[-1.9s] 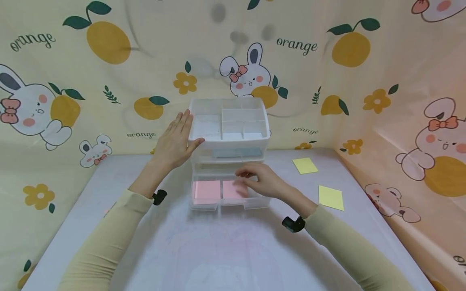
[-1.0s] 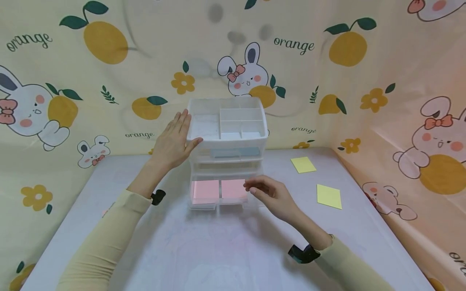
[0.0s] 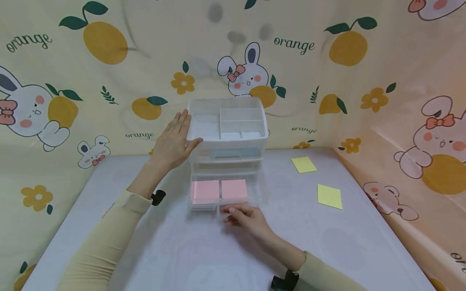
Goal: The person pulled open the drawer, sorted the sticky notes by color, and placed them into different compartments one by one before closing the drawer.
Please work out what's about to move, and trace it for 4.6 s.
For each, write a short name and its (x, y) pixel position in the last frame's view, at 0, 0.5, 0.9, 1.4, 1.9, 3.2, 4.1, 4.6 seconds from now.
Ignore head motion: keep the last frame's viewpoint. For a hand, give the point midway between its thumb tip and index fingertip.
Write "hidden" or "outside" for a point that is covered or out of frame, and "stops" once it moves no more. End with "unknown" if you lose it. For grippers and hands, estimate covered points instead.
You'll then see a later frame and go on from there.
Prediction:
clear plastic drawer: (228, 193) (228, 193) (228, 193) (228, 189) (228, 182) (227, 171) stops
right hand: (230, 209) (231, 204) (231, 203) (231, 199) (230, 192) (228, 175) (229, 169) (228, 177)

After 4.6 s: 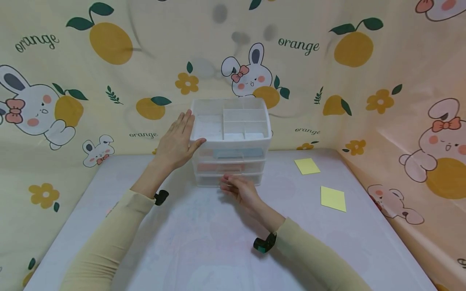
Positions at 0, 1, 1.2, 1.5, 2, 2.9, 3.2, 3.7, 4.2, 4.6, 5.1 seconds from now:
clear plastic drawer: (230, 179) (230, 179) (230, 179) (230, 179) (230, 180) (228, 187) (228, 190) (230, 195) stops
right hand: (231, 177) (234, 182) (235, 181) (235, 180) (235, 180) (236, 188) (236, 192) (238, 203) (237, 208) stops

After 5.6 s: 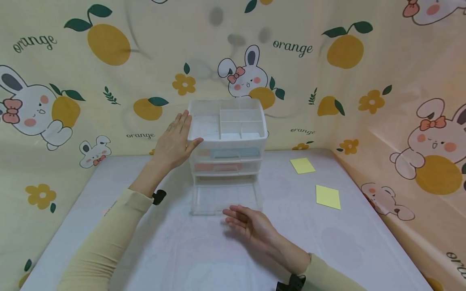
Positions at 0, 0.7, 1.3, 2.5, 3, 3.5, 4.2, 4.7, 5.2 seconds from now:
right hand: (238, 206) (270, 176) (304, 168) (330, 185) (327, 192) (326, 191) (325, 190) (330, 185) (331, 182)

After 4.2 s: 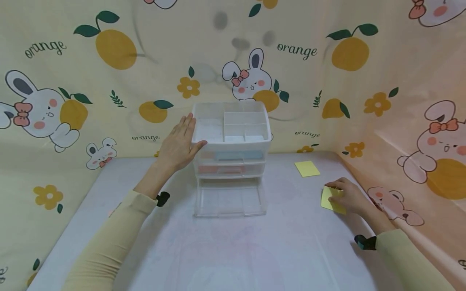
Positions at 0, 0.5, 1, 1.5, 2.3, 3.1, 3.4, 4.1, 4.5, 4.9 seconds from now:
yellow sticky note pad: (333, 200) (335, 200) (333, 199) (322, 190) (289, 186) (254, 184) (243, 187) (219, 195) (212, 200) (211, 198)
right hand: (330, 193) (335, 188) (336, 185) (328, 176) (295, 173) (261, 171) (248, 174) (221, 185) (214, 190) (212, 188)

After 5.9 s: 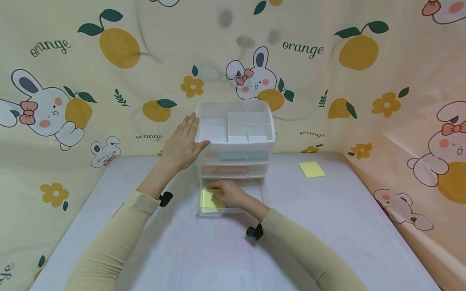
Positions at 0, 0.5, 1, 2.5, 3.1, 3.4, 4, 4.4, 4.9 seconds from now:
right hand: (214, 192) (214, 191) (218, 193) (271, 191) (300, 180) (311, 175) (319, 169) stops

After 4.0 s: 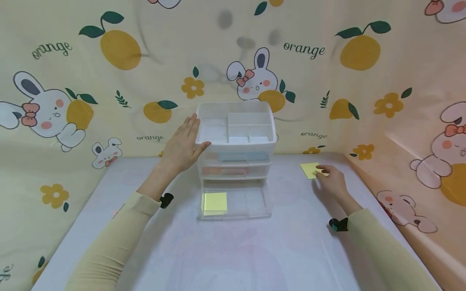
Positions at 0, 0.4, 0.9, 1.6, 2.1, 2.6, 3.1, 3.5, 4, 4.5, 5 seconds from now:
yellow sticky note pad: (313, 171) (312, 170) (311, 170) (313, 170) (311, 171) (309, 174) (306, 174) (299, 174) (287, 180) (271, 185) (255, 191)
right hand: (321, 170) (321, 170) (319, 171) (321, 170) (323, 168) (321, 169) (319, 168) (314, 169) (299, 173) (284, 177) (266, 182)

